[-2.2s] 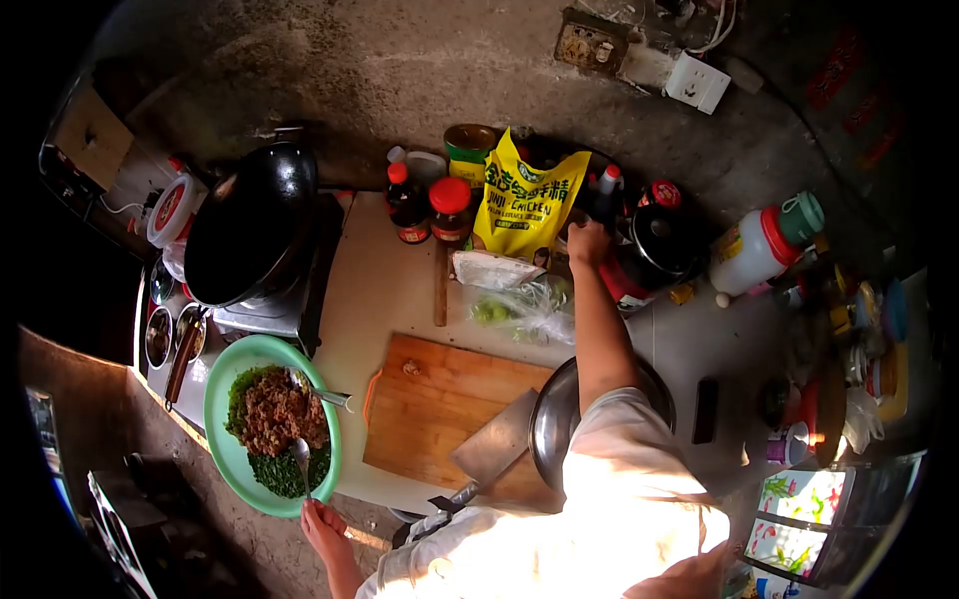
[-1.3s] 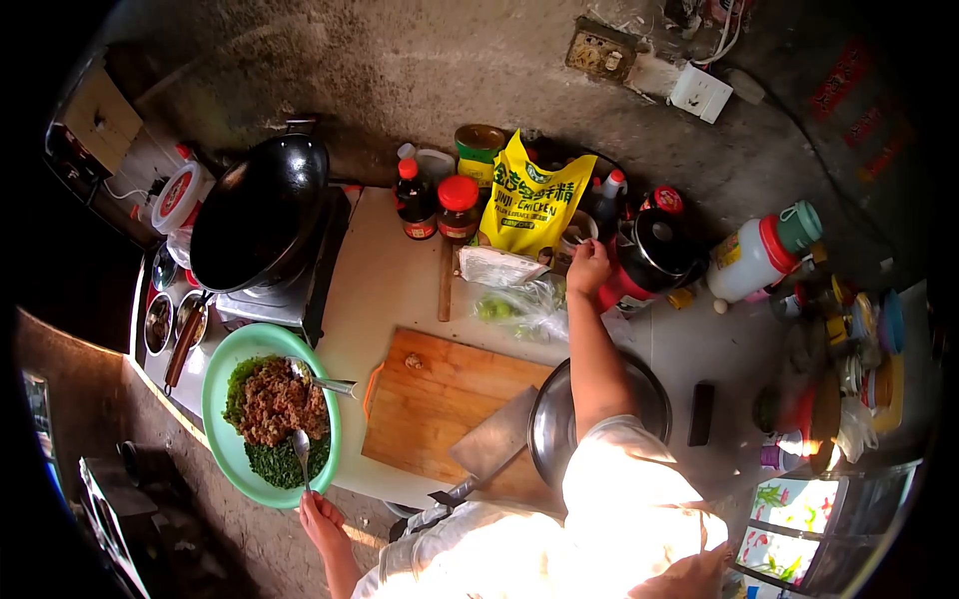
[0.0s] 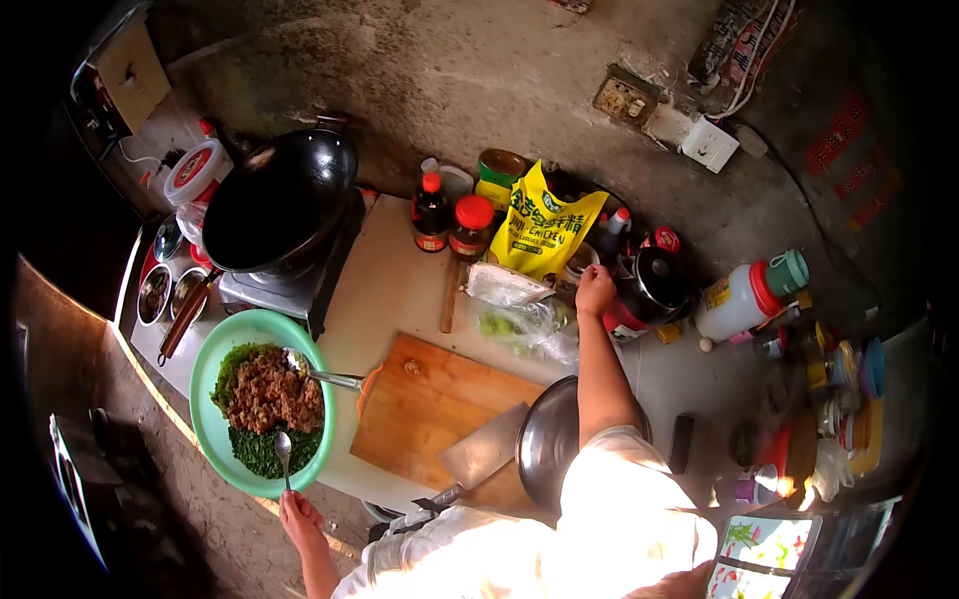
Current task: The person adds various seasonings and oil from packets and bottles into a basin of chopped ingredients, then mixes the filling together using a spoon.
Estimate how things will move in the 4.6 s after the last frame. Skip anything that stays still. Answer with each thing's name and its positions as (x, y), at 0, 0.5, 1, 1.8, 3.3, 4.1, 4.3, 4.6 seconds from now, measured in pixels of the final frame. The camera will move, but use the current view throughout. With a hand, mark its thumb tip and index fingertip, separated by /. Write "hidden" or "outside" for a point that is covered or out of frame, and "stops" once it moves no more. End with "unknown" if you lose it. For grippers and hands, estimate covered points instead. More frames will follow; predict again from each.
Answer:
short metal spoon: (285, 460) (297, 451) (291, 452) (234, 459) (259, 427) (270, 456) (280, 466) (293, 465)
small white seasoning spoon: (590, 262) (582, 265) (579, 298) (227, 453) (248, 432) (584, 269) hidden hidden
white seasoning packet with red trim: (508, 286) (508, 286) (508, 286) (508, 286) (508, 286) (508, 286) (496, 290) (484, 278)
left hand: (284, 490)/(296, 501) (296, 482)/(308, 492) (287, 496)/(298, 506) (228, 484)/(238, 494) (231, 466)/(238, 478) (267, 481)/(277, 489) (281, 485)/(291, 495) (301, 487)/(318, 492)
right hand: (591, 267)/(591, 266) (588, 262)/(589, 262) (592, 323)/(595, 313) (250, 477)/(241, 468) (288, 477)/(268, 467) (585, 274)/(601, 257) (550, 300)/(550, 284) (535, 267)/(534, 266)

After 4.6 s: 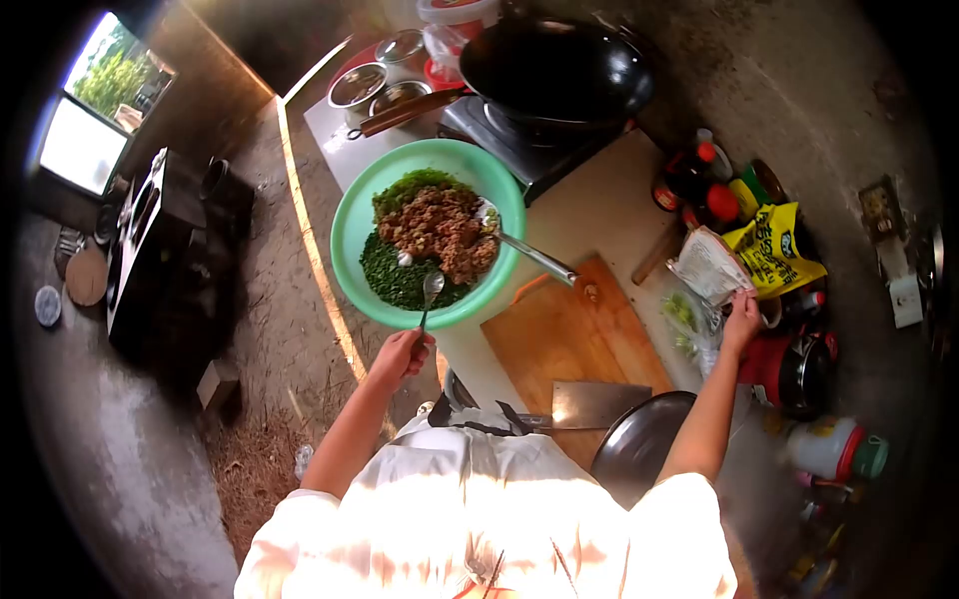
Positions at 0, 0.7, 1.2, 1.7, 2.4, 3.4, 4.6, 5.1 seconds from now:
white seasoning packet with red trim: (712, 268) (468, 356) (397, 237) (380, 201) (361, 195) (382, 186) stops
left hand: (425, 326)/(436, 340) (438, 410)/(480, 368) (358, 300)/(413, 294) (319, 268)/(338, 277) (337, 185)/(359, 176) (376, 184)/(379, 177) (383, 184)/(389, 178) (372, 179)/(377, 175)
right hand: (751, 292)/(748, 291) (546, 374)/(548, 356) (428, 320)/(459, 306) (396, 260)/(429, 252) (379, 248)/(406, 233) (387, 236)/(417, 217) (388, 241)/(412, 227) (387, 238)/(410, 226)

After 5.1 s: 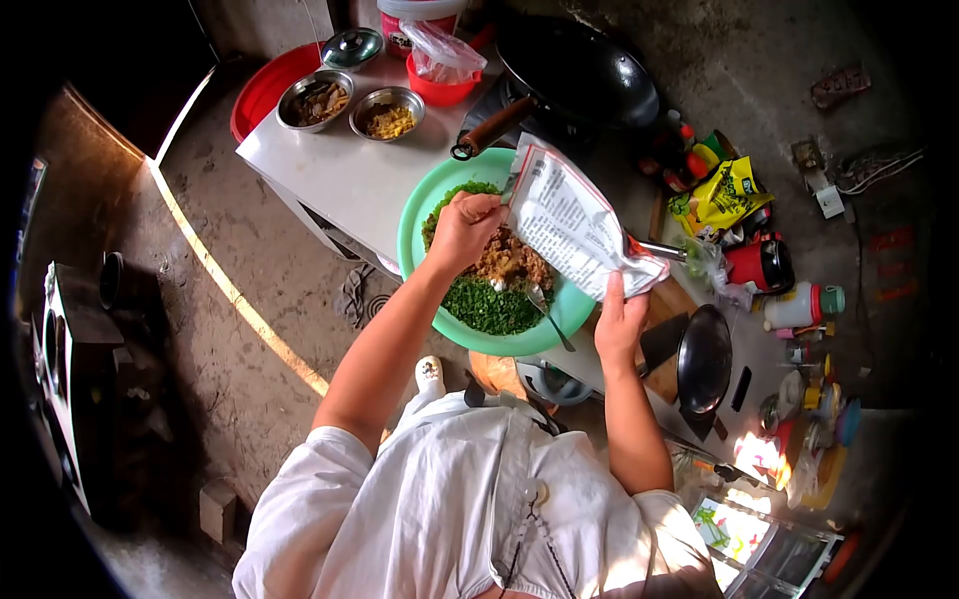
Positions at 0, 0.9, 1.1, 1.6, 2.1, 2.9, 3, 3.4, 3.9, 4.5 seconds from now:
white seasoning packet with red trim: (569, 220) (601, 229) (598, 233) (575, 259) (761, 291) (783, 335) (789, 336) (790, 292) (774, 284) (797, 276)
left hand: (503, 215)/(501, 208) (531, 197)/(525, 191) (532, 200)/(526, 195) (562, 208)/(552, 203) (744, 301)/(745, 299) (739, 324)/(740, 313) (726, 322)/(725, 313) (694, 320)/(691, 316) stops
right hand: (614, 275)/(617, 256) (626, 285)/(627, 267) (625, 287)/(629, 268) (568, 304)/(558, 296) (694, 335)/(705, 317) (796, 347)/(791, 347) (800, 342)/(794, 342) (798, 307)/(795, 304) (766, 294)/(764, 290) (755, 207)/(759, 211)

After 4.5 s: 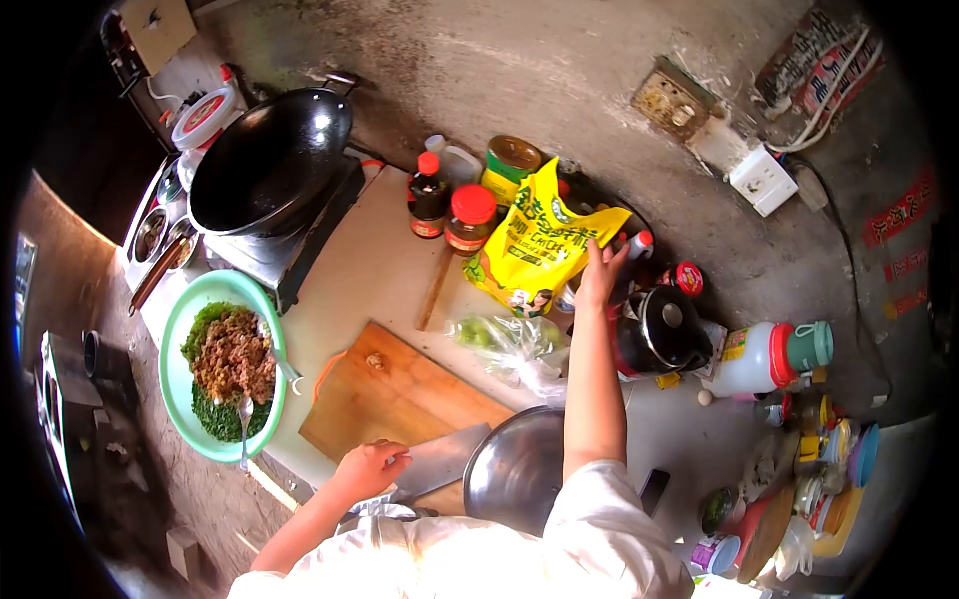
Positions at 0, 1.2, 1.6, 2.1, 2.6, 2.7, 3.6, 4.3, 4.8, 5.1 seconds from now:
yellow chicken essence bag: (539, 243) (275, 447) (220, 444) (187, 427) (194, 426) (196, 426) (189, 431) (259, 474) (373, 568) (461, 552)
left hand: (406, 462)/(405, 454) (275, 496)/(290, 437) (227, 486)/(261, 471) (187, 468)/(220, 463) (195, 467)/(229, 470) (196, 468)/(231, 471) (184, 468)/(215, 469) (226, 502)/(235, 450) (261, 542)/(261, 514) (341, 551)/(353, 546)
right hand: (595, 240)/(624, 240) (206, 504)/(195, 457) (140, 395)/(144, 385) (129, 368)/(135, 360) (136, 363)/(142, 357) (138, 361)/(144, 356) (128, 372)/(134, 365) (246, 543)/(244, 499) outside/(432, 598) (557, 579)/(546, 554)

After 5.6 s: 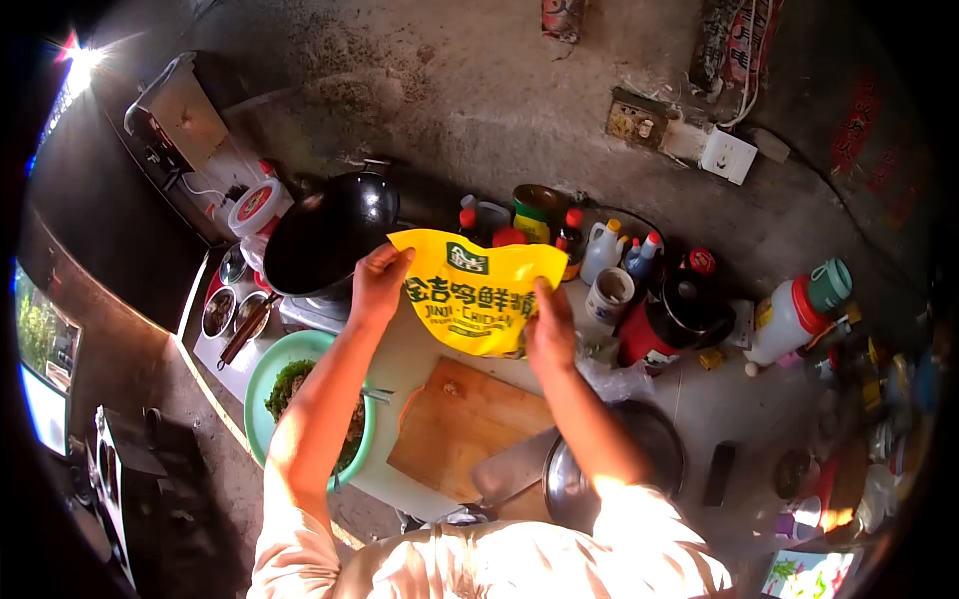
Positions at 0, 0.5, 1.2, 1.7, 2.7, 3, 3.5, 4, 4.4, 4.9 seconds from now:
yellow chicken essence bag: (475, 292) (459, 257) stops
green and yellow oyster sauce bottle: (535, 216) (535, 216) (524, 217) (496, 300) (290, 455) (266, 456) (204, 388) (174, 378) (167, 378) (165, 372)
left hand: (412, 254)/(417, 249) (420, 218)/(420, 220) (483, 348)/(486, 315) (429, 436)/(377, 369) (251, 498)/(258, 475) (246, 471)/(254, 461) (191, 438)/(184, 390) (188, 420)/(186, 396) (185, 416)/(183, 392) (184, 421)/(178, 386)
right hand: (541, 283)/(536, 268) (495, 267)/(496, 248) (516, 222)/(541, 197) (489, 262)/(525, 192) (286, 483)/(307, 447) (242, 479)/(243, 447) (200, 441)/(196, 400) (182, 429)/(174, 388) stops

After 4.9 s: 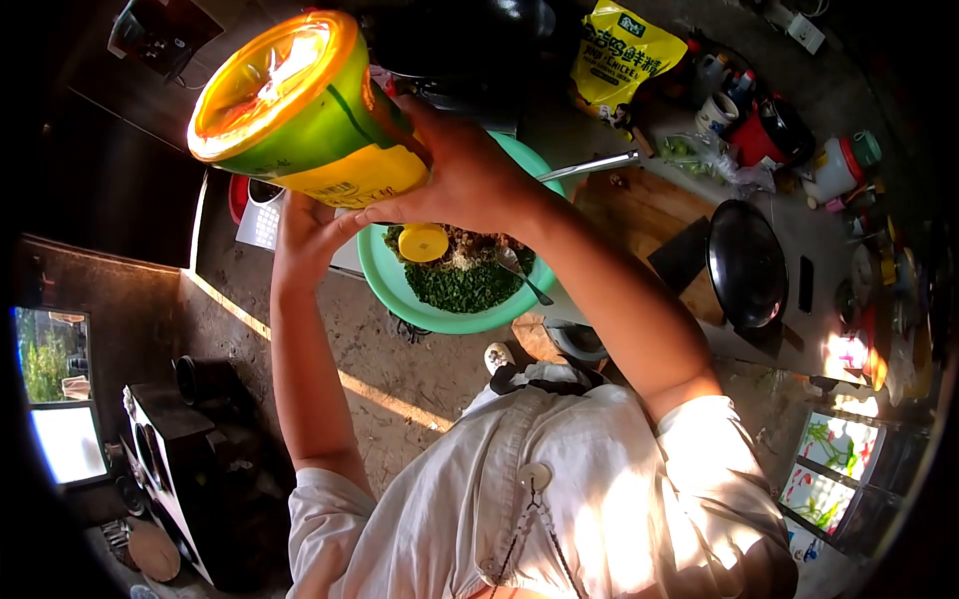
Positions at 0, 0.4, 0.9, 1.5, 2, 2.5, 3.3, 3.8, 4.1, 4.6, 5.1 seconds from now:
green and yellow oyster sauce bottle: (318, 132) (468, 66) (689, 115) (766, 150) (714, 65) (671, 46) (666, 35) (666, 35) (666, 35) hidden hidden
dark soy sauce bottle with red cap and orange label: (698, 61) (698, 61) (698, 61) (698, 61) (698, 61) (698, 61) (691, 60) (741, 71) (801, 162) (643, 332) (535, 312)
left hand: (367, 212)/(344, 155) (413, 222)/(384, 157) (516, 181)/(503, 144) (678, 208)/(636, 169) (702, 213)/(683, 206) (693, 205)/(676, 203) (696, 211)/(680, 206) (712, 200)/(708, 184) (776, 151)/(782, 94) (635, 296)/(605, 283) (333, 296)/(349, 320)
right hand: (375, 220)/(374, 116) (462, 141)/(476, 80) (658, 154)/(644, 131) (731, 177)/(729, 159) (691, 82)/(707, 84) (662, 81)/(678, 75) (672, 68)/(674, 71) (732, 87)/(731, 88) (765, 179)/(769, 178) (654, 330)/(655, 321) (549, 298)/(558, 292)

